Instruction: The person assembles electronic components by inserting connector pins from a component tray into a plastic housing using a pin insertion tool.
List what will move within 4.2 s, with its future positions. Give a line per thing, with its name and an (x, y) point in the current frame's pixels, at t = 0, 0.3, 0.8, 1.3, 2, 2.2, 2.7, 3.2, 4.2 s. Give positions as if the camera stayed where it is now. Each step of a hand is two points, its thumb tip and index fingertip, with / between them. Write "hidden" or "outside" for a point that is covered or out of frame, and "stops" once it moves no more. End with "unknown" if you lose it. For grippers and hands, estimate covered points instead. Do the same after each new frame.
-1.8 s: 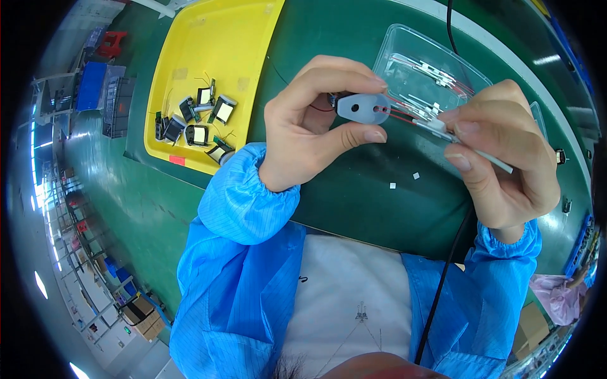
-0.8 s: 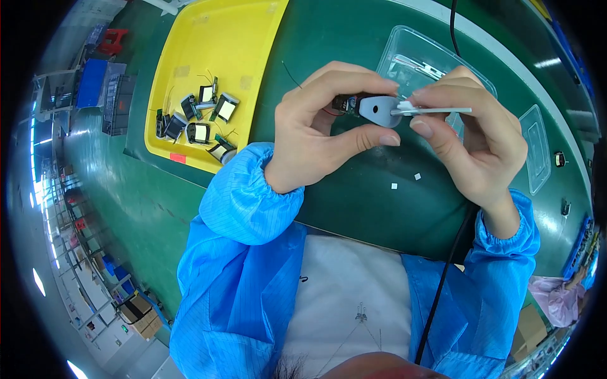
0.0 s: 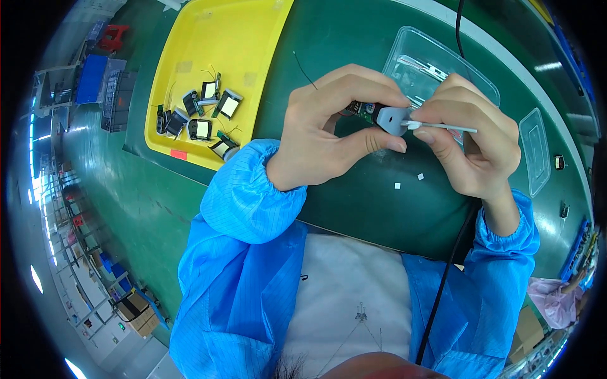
gray-capped battery and circuit module: (386, 117) (381, 114) (387, 113) (385, 97) (389, 100) (382, 91) (491, 23) (488, 21) (525, 44)
white connector strip with wires: (436, 126) (431, 121) (441, 117) (435, 88) (432, 88) (425, 75) (535, 30) (506, 22) (536, 47)
gray-capped battery and circuit module: (229, 104) (229, 104) (229, 104) (229, 104) (229, 104) (229, 104) (229, 104) (226, 105) (386, 98)
left hand: (396, 154)/(400, 102) (402, 141)/(397, 94) (403, 144)/(391, 93) (402, 125)/(383, 84) (397, 125)/(378, 92) (388, 109)/(381, 83) (292, 92)/(273, 49) (237, 105)/(219, 93) (393, 125)/(393, 72)
right hand: (415, 131)/(423, 114) (409, 121)/(419, 108) (404, 119)/(414, 109) (412, 104)/(417, 92) (406, 103)/(411, 96) (403, 98)/(414, 81) (514, 42)/(508, 35) (491, 15)/(493, 29) (440, 99)/(440, 99)

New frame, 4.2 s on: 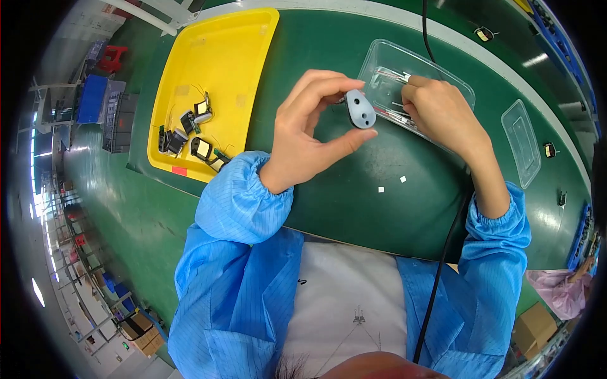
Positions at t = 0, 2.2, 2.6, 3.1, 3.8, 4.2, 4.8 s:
gray-capped battery and circuit module: (358, 108) hidden (355, 121) (357, 120) (354, 118) (353, 119) (361, 130)
white connector strip with wires: hidden (439, 117) (437, 121) (430, 130) (424, 138) (424, 143) (407, 136)
right hand: (417, 104)/(417, 104) (428, 133)/(435, 105) (425, 134)/(433, 109) (419, 139)/(427, 117) (415, 143)/(426, 127) (411, 148)/(425, 132) (393, 143)/(397, 123)

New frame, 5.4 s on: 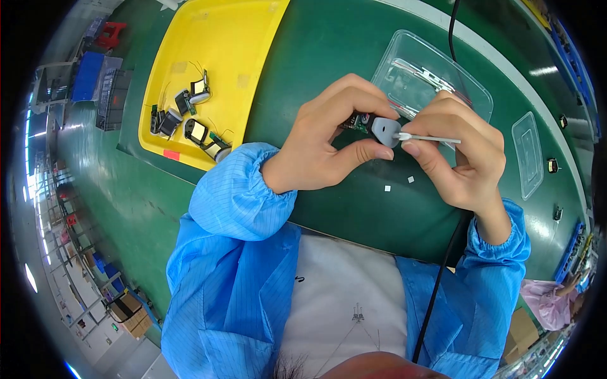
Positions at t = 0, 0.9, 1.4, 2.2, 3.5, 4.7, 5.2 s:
gray-capped battery and circuit module: (381, 129) (367, 117) (367, 106) (380, 109) (495, 26) (540, 57) (540, 57)
white connector strip with wires: (427, 138) (425, 124) (426, 113) (426, 104) hidden (536, 50) hidden
gray-capped battery and circuit module: (199, 90) (199, 90) (199, 90) (199, 90) (257, 39) (364, 100) (364, 93)
white connector strip with wires: hidden hidden hidden hidden hidden (422, 106) (421, 73)
left hand: (389, 159)/(390, 114) (392, 149)/(387, 107) (393, 141)/(380, 102) (393, 141)/(375, 94) (263, 46)/(246, 51) (362, 96)/(375, 89) (356, 83)/(377, 82)
right hand: (407, 141)/(412, 128) (398, 128)/(405, 118) (401, 123)/(408, 107) (387, 132)/(396, 99) (504, 28)/(503, 27) (436, 109)/(439, 107) (435, 88)/(434, 86)

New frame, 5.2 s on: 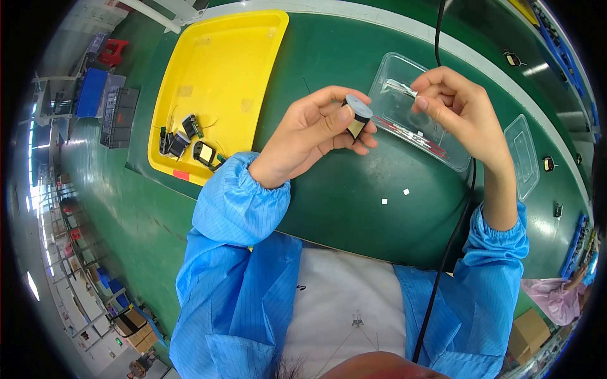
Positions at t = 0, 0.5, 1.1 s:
gray-capped battery and circuit module: (356, 116) (370, 135) (367, 142)
white connector strip with wires: (408, 91) (434, 155) (421, 165)
left hand: (347, 107)/(367, 104) (365, 132)/(379, 114) (368, 142)/(377, 122)
right hand: (421, 104)/(421, 102) (407, 150)/(404, 139) (396, 153)/(396, 144)

